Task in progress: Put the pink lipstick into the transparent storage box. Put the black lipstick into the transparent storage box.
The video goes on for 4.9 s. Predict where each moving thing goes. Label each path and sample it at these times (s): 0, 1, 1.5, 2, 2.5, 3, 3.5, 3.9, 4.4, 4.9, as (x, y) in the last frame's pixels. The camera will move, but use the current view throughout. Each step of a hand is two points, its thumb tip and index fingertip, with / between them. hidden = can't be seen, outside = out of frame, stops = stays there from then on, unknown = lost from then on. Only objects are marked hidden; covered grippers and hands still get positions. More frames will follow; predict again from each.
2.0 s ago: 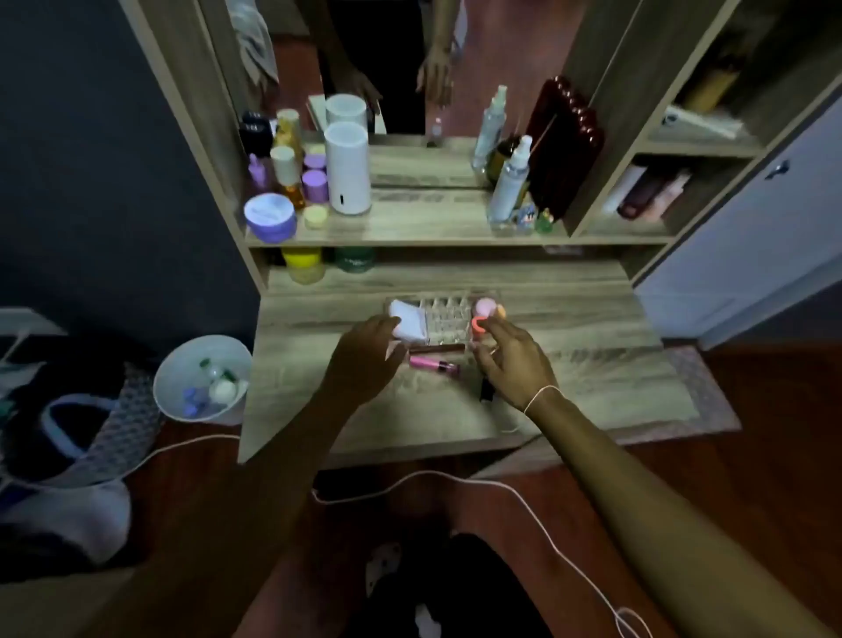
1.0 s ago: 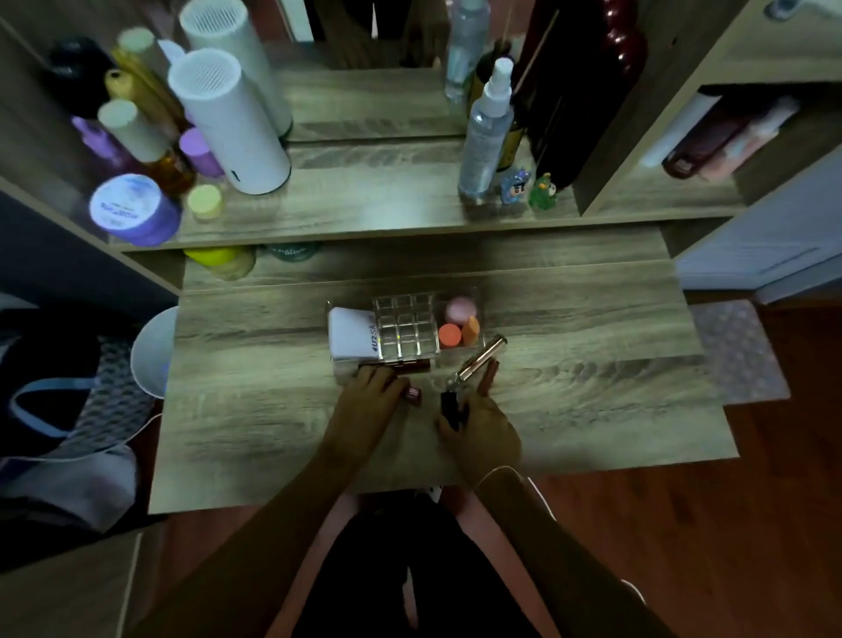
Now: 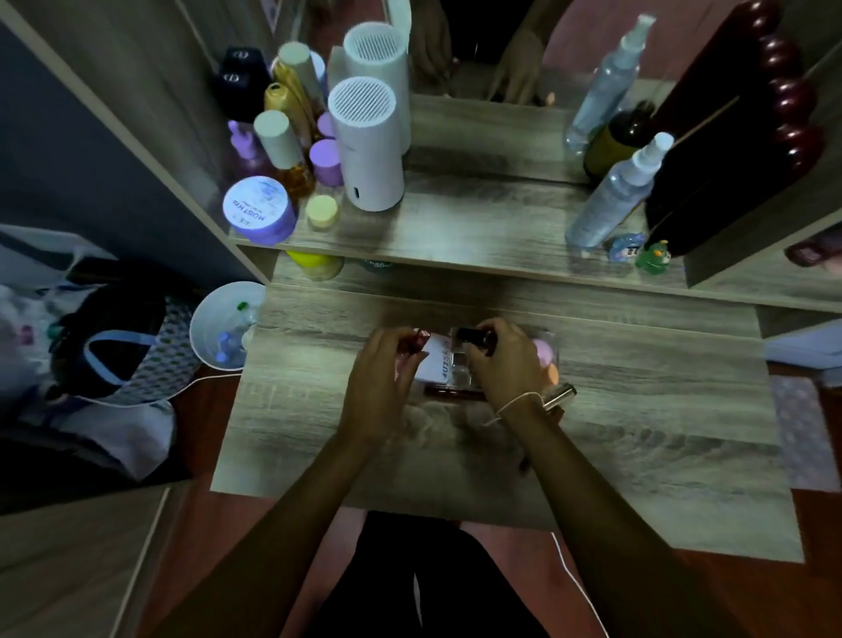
pink lipstick: (414, 342) (421, 326) (473, 306) (485, 321) (490, 324) (488, 331) stops
dark reddish-brown lipstick: (454, 393) (454, 393) (454, 393) (454, 393) (454, 393) (454, 393) (454, 393) (454, 393) (472, 396) (459, 410)
gold lipstick with silver tip: (556, 397) (556, 397) (556, 397) (556, 397) (556, 397) (556, 397) (556, 397) (556, 397) (556, 397) (536, 411)
left hand: (421, 355)/(417, 331) (425, 341)/(420, 318) (477, 318)/(475, 293) (487, 333)/(488, 310) (491, 336)/(492, 315) (488, 342)/(489, 322) (480, 346)/(482, 322) (469, 346)/(465, 310) (454, 425)/(459, 404) (439, 427)/(444, 409)
right hand: (469, 347)/(475, 330) (469, 348)/(471, 333) (461, 411)/(485, 371) (453, 425)/(487, 390) (451, 423)/(486, 382) (454, 427)/(487, 382) (454, 426)/(487, 382) (469, 422)/(496, 386) (532, 444)/(527, 410) (513, 421)/(520, 404)

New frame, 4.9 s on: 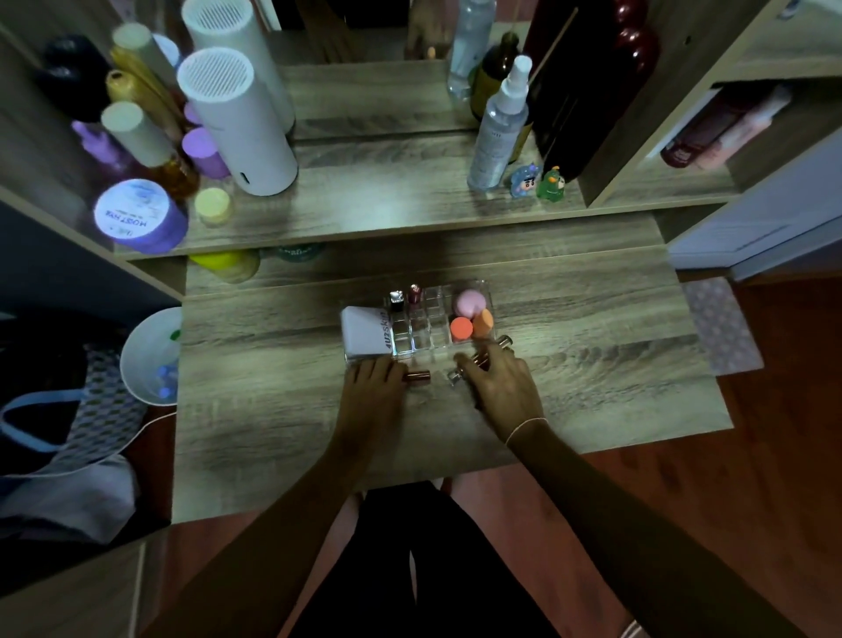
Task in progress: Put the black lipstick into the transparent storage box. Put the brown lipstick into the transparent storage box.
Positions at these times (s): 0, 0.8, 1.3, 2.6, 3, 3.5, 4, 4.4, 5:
dark reddish-brown lipstick: (412, 376) (391, 342) (385, 320) (395, 316) stops
gold lipstick with silver tip: (482, 358) (460, 332) (462, 282) (435, 291) stops
slim matte brown lipstick: (492, 374) (492, 374) (492, 374) (492, 374) (483, 371) (472, 401) (451, 360) (441, 345) (430, 327)
left hand: (394, 397)/(396, 379) (397, 346)/(399, 333) (393, 318)/(391, 302) (393, 340)/(379, 314) (425, 407)/(424, 381) (420, 406)/(418, 379) (407, 400)/(403, 359) (405, 403)/(402, 356) (406, 410)/(404, 362)
right hand: (463, 372)/(466, 354) (456, 337)/(464, 307) (448, 291)/(458, 270) (456, 301)/(467, 274) (472, 369)/(498, 366) (478, 383)/(474, 376) (445, 368)/(442, 348) (431, 338)/(434, 357) (434, 331)/(430, 321)

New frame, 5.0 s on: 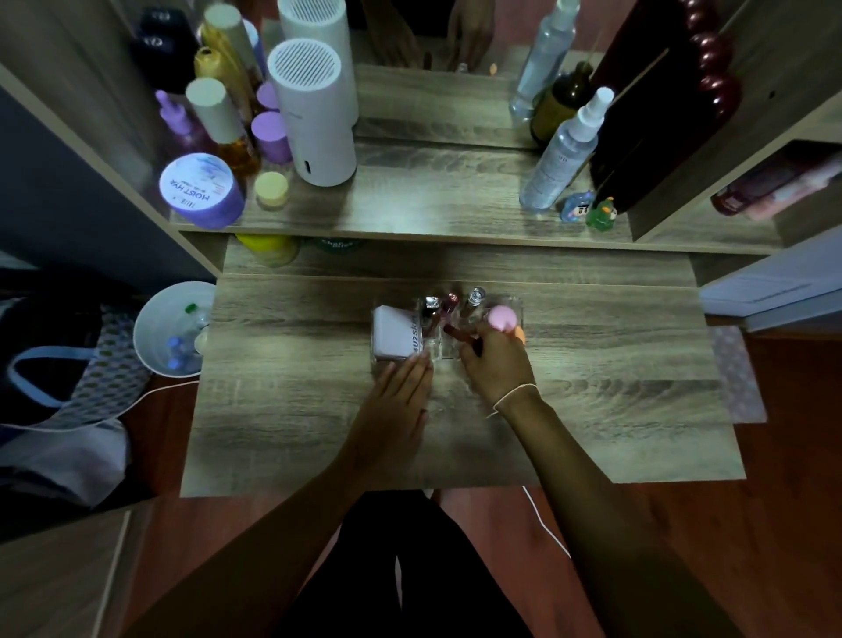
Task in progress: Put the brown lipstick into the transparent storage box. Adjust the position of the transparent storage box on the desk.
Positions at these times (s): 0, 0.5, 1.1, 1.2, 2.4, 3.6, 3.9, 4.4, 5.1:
transparent storage box: (447, 329) (447, 329) (447, 329) (447, 329) (447, 329) (447, 329) (447, 329) (449, 332) (474, 331)
left hand: (425, 416)/(429, 367) (425, 419)/(425, 371) (424, 421)/(425, 372) (426, 419)/(426, 373) (431, 369)/(415, 318) (399, 370)/(345, 322) (391, 395)/(352, 355) (411, 360)/(371, 314) (439, 356)/(401, 313)
right hand: (465, 342)/(461, 331) (453, 338)/(455, 329) (459, 341)/(461, 325) (463, 341)/(462, 327) (480, 347)/(496, 300) (492, 380)/(552, 344) (489, 410)/(530, 385) (476, 358)/(524, 323) (516, 360)/(548, 331)

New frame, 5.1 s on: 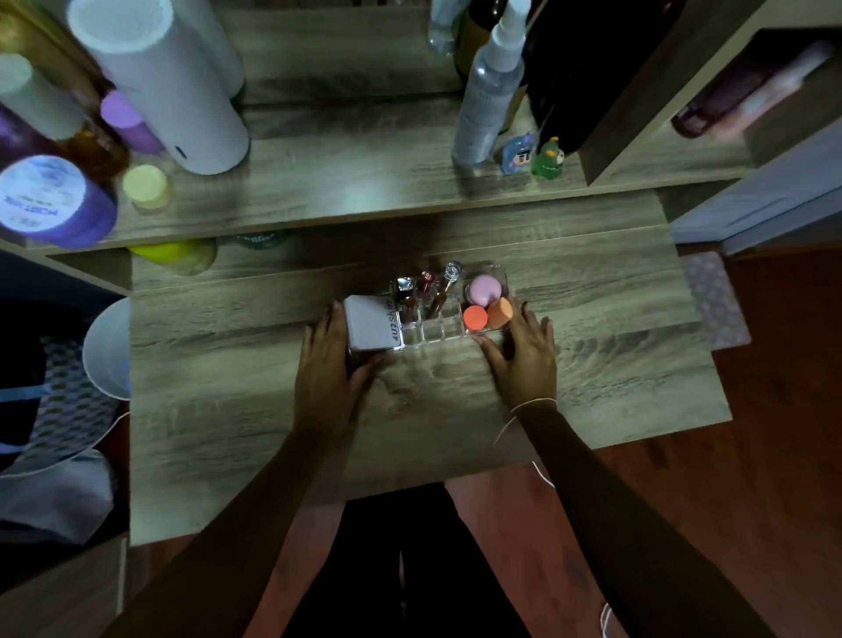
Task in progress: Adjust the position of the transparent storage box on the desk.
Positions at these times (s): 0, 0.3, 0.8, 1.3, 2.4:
transparent storage box: (428, 313) (470, 304) (549, 284) (587, 272) (589, 273)
left hand: (387, 350)/(342, 306) (425, 343)/(388, 296) (500, 324)/(473, 278) (534, 313)/(512, 265) (529, 358)/(509, 311)
right hand: (478, 336)/(509, 298) (517, 331)/(551, 299) (586, 316)/(621, 289) (622, 300)/(649, 276) (621, 355)/(661, 329)

